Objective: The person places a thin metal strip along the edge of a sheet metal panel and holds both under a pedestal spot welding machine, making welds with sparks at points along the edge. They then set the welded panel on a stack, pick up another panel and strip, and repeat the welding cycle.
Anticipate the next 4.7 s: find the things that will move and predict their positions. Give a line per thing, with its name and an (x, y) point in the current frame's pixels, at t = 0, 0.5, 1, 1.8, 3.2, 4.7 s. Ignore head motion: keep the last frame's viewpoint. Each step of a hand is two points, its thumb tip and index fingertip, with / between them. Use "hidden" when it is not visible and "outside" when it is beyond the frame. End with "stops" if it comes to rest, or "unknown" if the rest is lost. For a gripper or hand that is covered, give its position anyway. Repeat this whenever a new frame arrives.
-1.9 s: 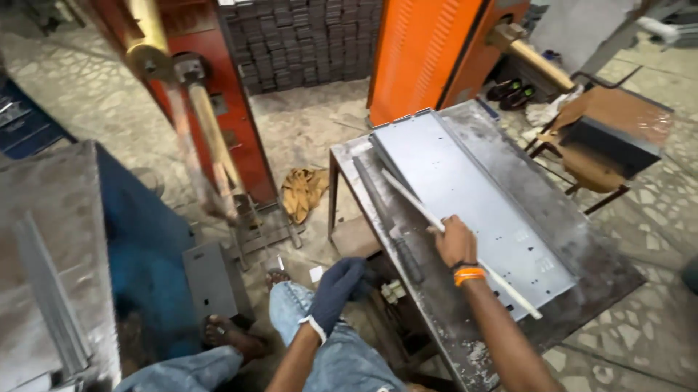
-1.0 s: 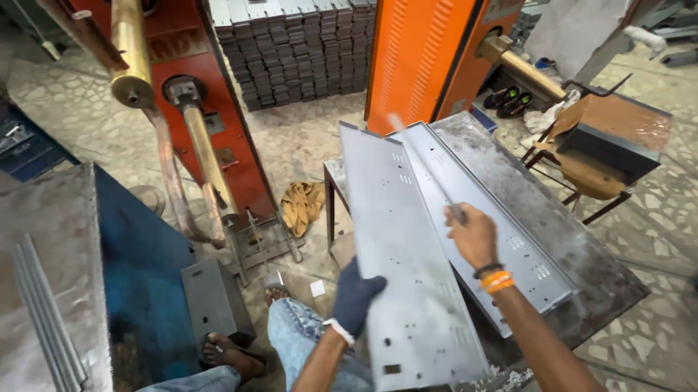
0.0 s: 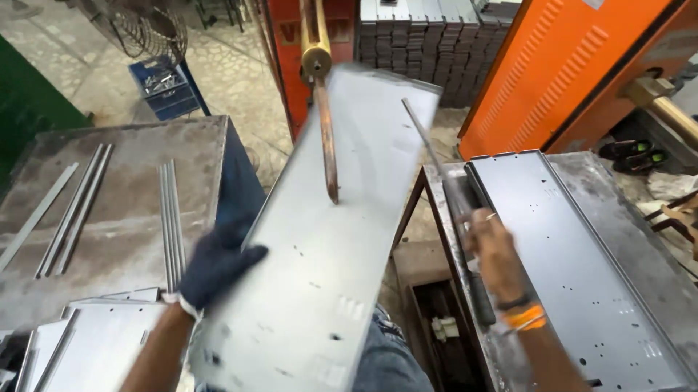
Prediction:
grey sheet metal panel with vents: (322, 234) (342, 222) (339, 226) (336, 214) (328, 211) (342, 231)
long metal spacer bar: (464, 207) (370, 177) (357, 158) (384, 167) (375, 161) (346, 162)
thin metal strip: hidden hidden hidden hidden (181, 213) (321, 200)
left hand: (266, 256)/(253, 222) (245, 226)/(238, 158) (225, 185)/(230, 183) (189, 258)/(179, 251) (189, 273)/(183, 276) (183, 216)/(183, 208)
right hand: (475, 216)/(460, 223) (363, 183)/(374, 173) (354, 156)/(365, 153) (373, 162)/(382, 163) (374, 165)/(382, 164) (356, 158)/(370, 156)

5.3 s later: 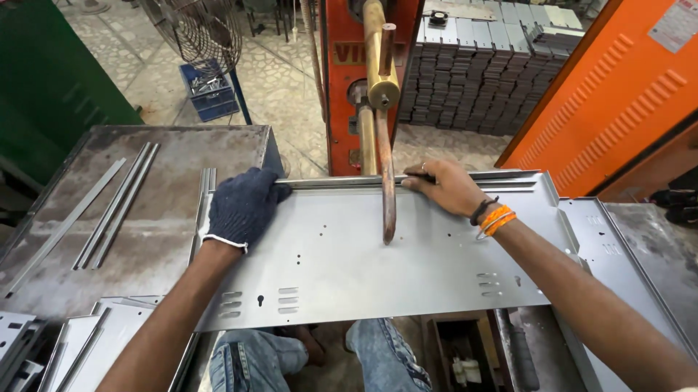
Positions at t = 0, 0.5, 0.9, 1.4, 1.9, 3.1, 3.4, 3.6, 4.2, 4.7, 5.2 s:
grey sheet metal panel with vents: (387, 250) (385, 252) (382, 248) (380, 247) (380, 249) (383, 252) (381, 252) (380, 253) (402, 308) (437, 303) (471, 312)
long metal spacer bar: (406, 177) (406, 178) (400, 178) (383, 180) (382, 183) (385, 182) (386, 182) (387, 183) (418, 226) (445, 221) (472, 232)
thin metal strip: (404, 186) (404, 187) (399, 183) (382, 186) (381, 189) (385, 188) (386, 189) (386, 189) (418, 232) (444, 227) (471, 238)
left hand: (283, 189)/(271, 186) (281, 192)/(274, 187) (275, 186)/(266, 182) (237, 198)/(237, 190) (238, 198)/(240, 190) (249, 201)/(256, 187) (242, 204)/(250, 194) (243, 204)/(248, 194) (265, 238)/(272, 226) (304, 231)/(310, 219) (337, 243)/(335, 237)
right hand: (408, 181)/(406, 173) (406, 177)/(409, 174) (404, 182)/(415, 180) (400, 183)/(404, 179) (395, 189)/(417, 188) (391, 186)/(412, 190) (400, 185)/(411, 184) (408, 184)/(420, 184) (441, 228)/(457, 229) (474, 226)/(492, 226) (495, 237)/(509, 228)

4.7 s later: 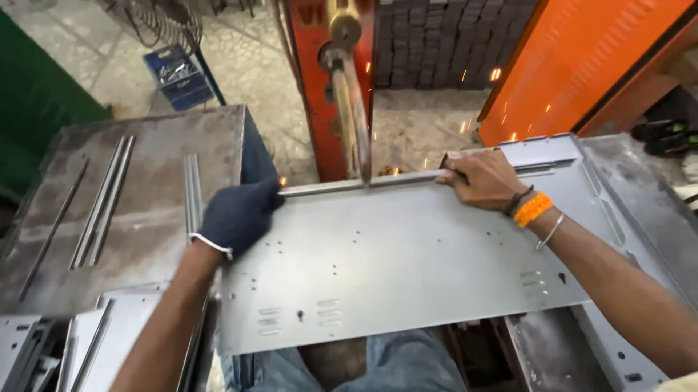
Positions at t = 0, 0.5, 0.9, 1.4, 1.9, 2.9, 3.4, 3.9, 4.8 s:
grey sheet metal panel with vents: (412, 257) (445, 261) (498, 250) (505, 248) (336, 268) (307, 285) (224, 295) (230, 289) (312, 353)
long metal spacer bar: (412, 177) (440, 185) (487, 175) (491, 173) (333, 189) (296, 211) (232, 214) (233, 214) (314, 292)
thin metal strip: (412, 183) (440, 191) (487, 180) (492, 178) (334, 196) (296, 217) (231, 220) (232, 219) hidden
left hand: (274, 203)/(280, 191) (308, 211)/(306, 205) (340, 177)/(328, 142) (343, 176)/(338, 145) (211, 221)/(206, 215) (329, 206)/(322, 203) (262, 217)/(248, 217) (255, 226)/(245, 224) (334, 301)/(323, 284)
right hand: (442, 179)/(460, 177) (465, 188)/(479, 178) (500, 176)/(530, 178) (507, 173)/(532, 173) (414, 180)/(426, 173) (395, 193)/(401, 186) (385, 188)/(389, 182) (390, 193)/(375, 186) (416, 295)/(416, 256)

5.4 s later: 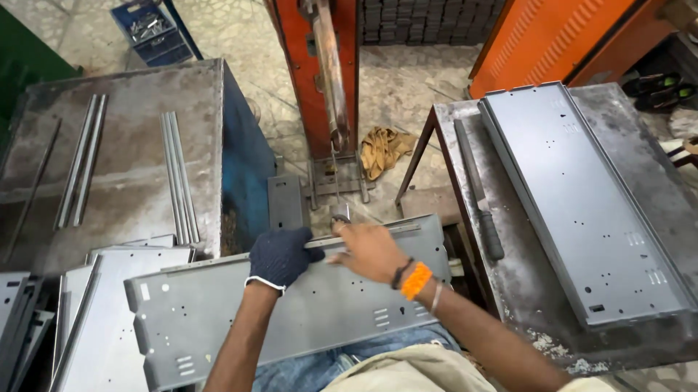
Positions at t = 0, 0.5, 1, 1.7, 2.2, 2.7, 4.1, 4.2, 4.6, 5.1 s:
grey sheet metal panel with vents: (289, 305) (280, 306) (199, 335) (108, 284) stops
grey sheet metal panel with vents: (578, 198) (578, 198) (578, 198) (578, 198) (578, 198) (588, 182) (389, 167) (357, 171) (321, 170) (340, 155)
long metal spacer bar: (316, 244) (475, 240) (347, 266) (342, 271) (560, 229) (581, 221) (473, 128) (437, 125) (479, 127) (353, 114)
left hand: (322, 254)/(308, 241) (298, 244)/(288, 239) (134, 293)/(136, 296) (283, 256)/(296, 258) (444, 233)/(450, 230) (463, 232)/(468, 232) (348, 227)/(350, 197) (321, 232)/(323, 206) (250, 201)/(246, 183) (232, 168)/(212, 104)
right hand: (338, 259)/(344, 233) (490, 250)/(498, 241) (374, 279)/(380, 276) (368, 285)/(380, 280) (544, 222)/(547, 220) (552, 211)/(560, 205) (454, 147)/(449, 163) (425, 145)/(423, 164) (487, 133)/(477, 145) (356, 114)/(367, 103)

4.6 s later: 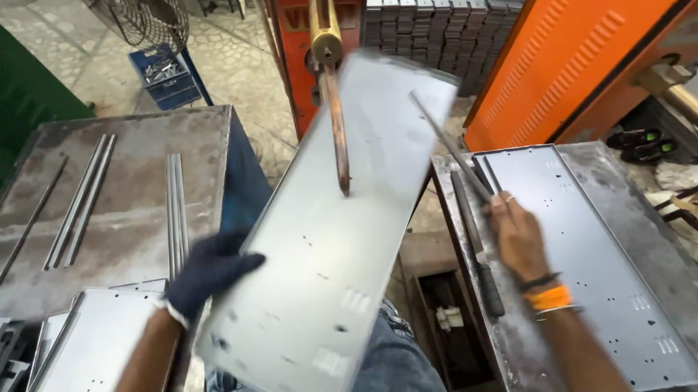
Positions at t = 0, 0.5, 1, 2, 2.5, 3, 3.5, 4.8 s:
grey sheet metal panel with vents: (333, 229) (351, 214) (351, 219) (342, 201) (338, 204) (340, 208) (353, 211) (349, 216)
long metal spacer bar: (485, 194) (366, 177) (355, 146) (384, 151) (377, 149) (344, 143) stops
thin metal strip: hidden hidden hidden hidden (172, 211) (112, 154) (203, 227) (343, 156)
left hand: (262, 259)/(258, 239) (247, 226)/(232, 165) (224, 178)/(227, 176) (192, 266)/(174, 263) (194, 262)/(195, 267) (81, 280)/(84, 268) (31, 286)/(50, 265) (200, 176)/(201, 170)
right hand: (493, 201)/(484, 210) (369, 178)/(380, 168) (360, 147)/(374, 141) (380, 154)/(388, 155) (373, 150)/(381, 151) (367, 143)/(376, 143) (363, 143)/(375, 139) (367, 150)/(372, 144)

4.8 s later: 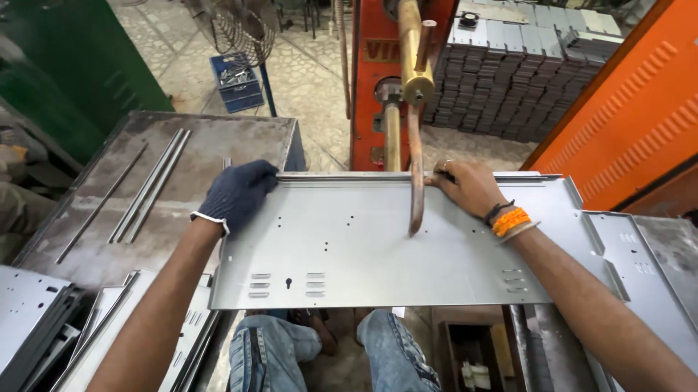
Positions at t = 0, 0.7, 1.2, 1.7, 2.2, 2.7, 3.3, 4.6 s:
grey sheet metal panel with vents: (404, 242) (409, 238) (407, 240) (403, 243) (413, 265) (424, 311) (476, 312) (506, 305)
long metal spacer bar: (410, 174) (409, 175) (409, 176) (415, 177) (426, 191) (439, 231) (485, 233) (514, 232)
thin metal strip: (409, 182) (408, 181) (408, 182) (414, 183) (425, 197) (439, 237) (484, 239) (513, 238)
left hand: (272, 179)/(272, 173) (273, 179)/(273, 174) (276, 179)/(278, 166) (279, 184)/(289, 174) (286, 198)/(288, 191) (298, 227)/(301, 218) (347, 227)/(348, 223) (383, 219)/(376, 209)
right hand: (432, 180)/(437, 174) (434, 179)/(438, 174) (433, 180)/(436, 175) (433, 180)/(439, 177) (440, 195)/(452, 197) (452, 233)/(464, 234) (498, 237)/(509, 235) (508, 232)/(527, 224)

